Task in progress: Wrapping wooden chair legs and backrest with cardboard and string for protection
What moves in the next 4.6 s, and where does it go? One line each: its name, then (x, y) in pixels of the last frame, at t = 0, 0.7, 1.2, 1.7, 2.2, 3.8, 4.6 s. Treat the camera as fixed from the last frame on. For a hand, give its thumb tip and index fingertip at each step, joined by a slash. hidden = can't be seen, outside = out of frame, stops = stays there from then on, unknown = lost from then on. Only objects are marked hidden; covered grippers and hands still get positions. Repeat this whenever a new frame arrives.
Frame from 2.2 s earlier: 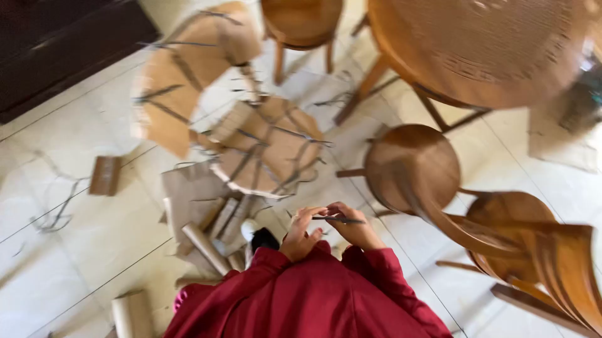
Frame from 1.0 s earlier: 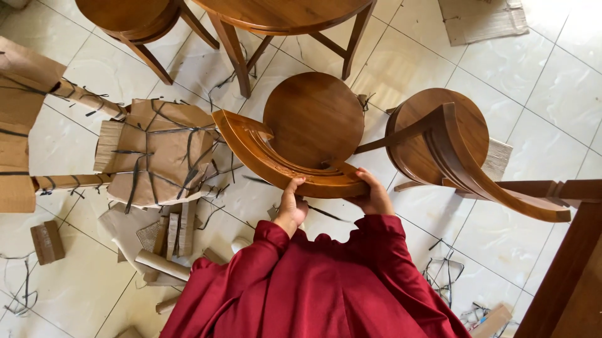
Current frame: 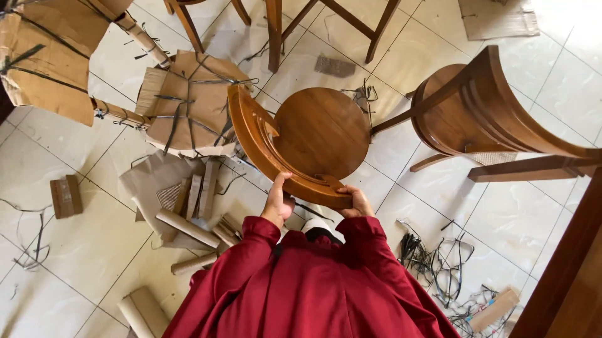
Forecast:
wooden chair with round seat and curved backrest: (309, 143) (285, 172) (282, 174) (271, 184) (279, 173) (338, 160) (338, 160)
length of black string: (310, 211) (201, 200) (209, 231) (223, 273) hidden hidden (209, 233)
left hand: (292, 166)/(285, 171) (242, 203)/(242, 202) (265, 226)/(250, 226) (269, 242)/(249, 264) (281, 233)/(259, 239) outside (243, 211)/(221, 199)
right hand: (339, 189)/(341, 189) (280, 230)/(281, 232) (289, 246)/(281, 250) (348, 244)/(340, 243) (357, 212)/(354, 211) (254, 216)/(255, 215) (274, 209)/(277, 196)

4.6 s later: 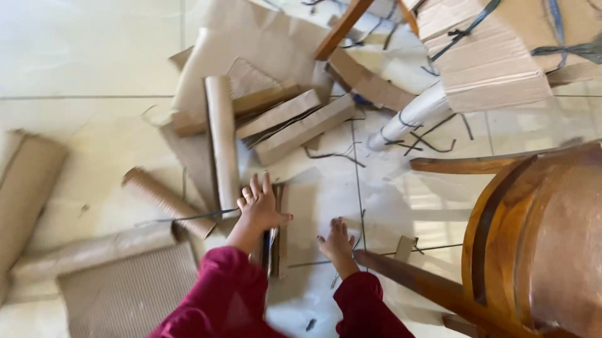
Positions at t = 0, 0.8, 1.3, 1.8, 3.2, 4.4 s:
length of black string: (207, 216) (273, 251) (267, 256) (273, 257) (268, 269) hidden
long pale cardboard roll: (222, 146) (222, 146) (222, 146) (222, 146) (222, 146) (245, 279)
brown corrugated cardboard roll: (246, 105) (246, 105) (246, 105) (246, 105) (246, 105) (246, 282)
pale folded cardboard strip: (277, 115) (277, 115) (277, 115) (277, 115) (277, 115) (309, 236)
long tan folded cardboard strip: (306, 130) (306, 130) (306, 130) (306, 130) (253, 220) (313, 237)
long brown folded cardboard sleeve: (273, 235) (263, 309) (256, 315) (248, 306) (209, 337) hidden
left hand: (288, 221)/(264, 173) (294, 299)/(257, 264) (291, 299)/(250, 269) (293, 302)/(256, 275) (274, 325)/(265, 266) (305, 334)/(301, 321)
right hand: (319, 236)/(333, 220) (327, 179)/(325, 170) (315, 182)/(308, 171) (327, 161)/(316, 150) (284, 243)/(288, 225) (272, 272)/(269, 259)

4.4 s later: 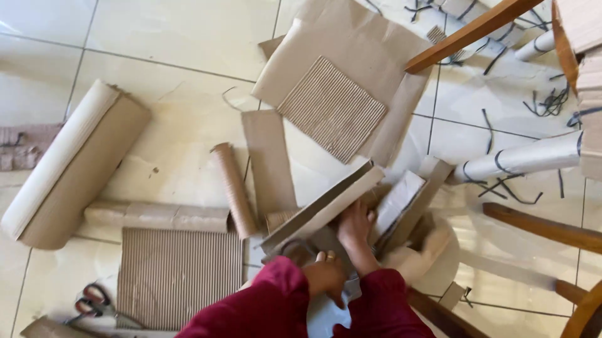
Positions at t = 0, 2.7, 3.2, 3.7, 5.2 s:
long pale cardboard roll: (325, 208) (239, 280) stops
brown corrugated cardboard roll: (315, 214) (255, 288) stops
pale folded cardboard strip: (397, 205) (308, 270) stops
long tan folded cardboard strip: (417, 205) (350, 237) stops
right hand: (342, 219)/(342, 207) outside outside outside outside

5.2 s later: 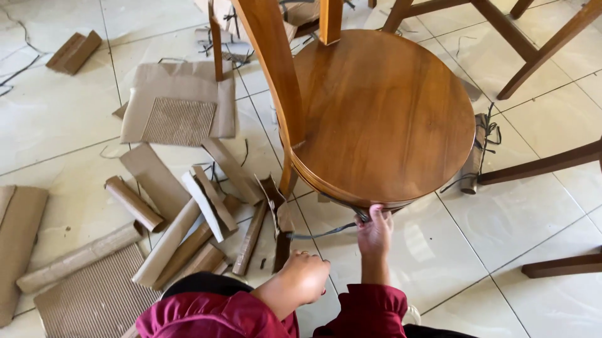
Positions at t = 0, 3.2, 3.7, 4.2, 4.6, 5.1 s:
length of black string: (334, 230) (263, 169) (377, 217) (391, 206) (397, 212) (388, 219)
curled cardboard leg sleeve: (249, 239) (237, 164) (360, 246) (372, 240) (367, 251) (347, 255)
left hand: (319, 289)/(313, 276) (337, 300)/(332, 295) (320, 264)/(322, 221) (363, 205)/(354, 192) (343, 214)/(334, 199) (331, 238)/(337, 207)
right hand: (377, 207)/(378, 208) (264, 181)/(268, 173) (368, 236)/(368, 231) (373, 226)/(374, 221) (372, 234)/(375, 229) (357, 238)/(363, 232)

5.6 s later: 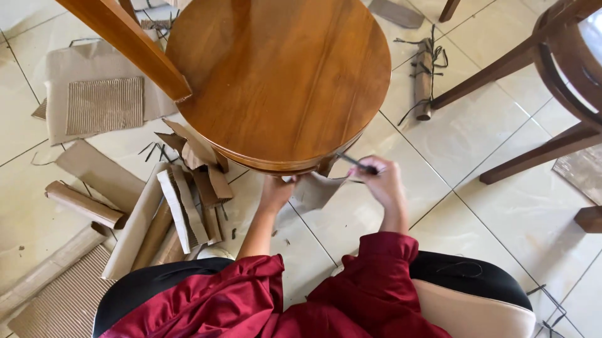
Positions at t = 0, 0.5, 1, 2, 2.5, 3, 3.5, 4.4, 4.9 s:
length of black string: (359, 165) (373, 158) (351, 162) (323, 182) (318, 183) (314, 185) (338, 169) (318, 194) (311, 198)
curled cardboard leg sleeve: (315, 191) (314, 182) (321, 181) (295, 200) (293, 198) (295, 199) (295, 197) (294, 202) (294, 202)
left hand: (307, 185)/(304, 171) (325, 187)/(309, 168) (332, 183)/(318, 174) (303, 208)/(286, 184) (310, 195)/(295, 176) (311, 195)/(298, 177) (314, 195)/(296, 176) (291, 201)/(292, 184) (286, 188)/(286, 178)
right hand: (350, 175)/(353, 169) (363, 176)/(364, 161) (333, 171)/(338, 163) (312, 183)/(315, 175) (312, 178)/(313, 176) (312, 181)/(305, 181) (339, 162)/(337, 173) (294, 200)/(294, 178) (287, 201)/(291, 176)

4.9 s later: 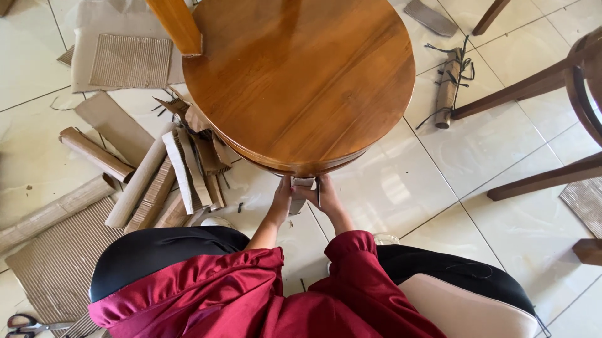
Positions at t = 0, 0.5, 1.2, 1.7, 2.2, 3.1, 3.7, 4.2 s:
length of black string: (318, 192) (317, 194) (319, 196) (332, 190) (317, 209) (312, 209) (322, 199) (306, 206)
left hand: (295, 179)/(295, 169) (296, 178)/(300, 173) (298, 171)/(301, 171) (293, 175)/(297, 175) (295, 175)/(297, 178) (299, 177)/(304, 186) (293, 185)/(293, 183) (299, 206)/(295, 206)
right hand: (294, 192)/(301, 168) (306, 202)/(312, 183) (308, 203)/(310, 183) (320, 196)/(319, 187) (316, 214)/(313, 214) (312, 202)/(309, 207) (305, 199)/(302, 205) (308, 205)/(307, 208)

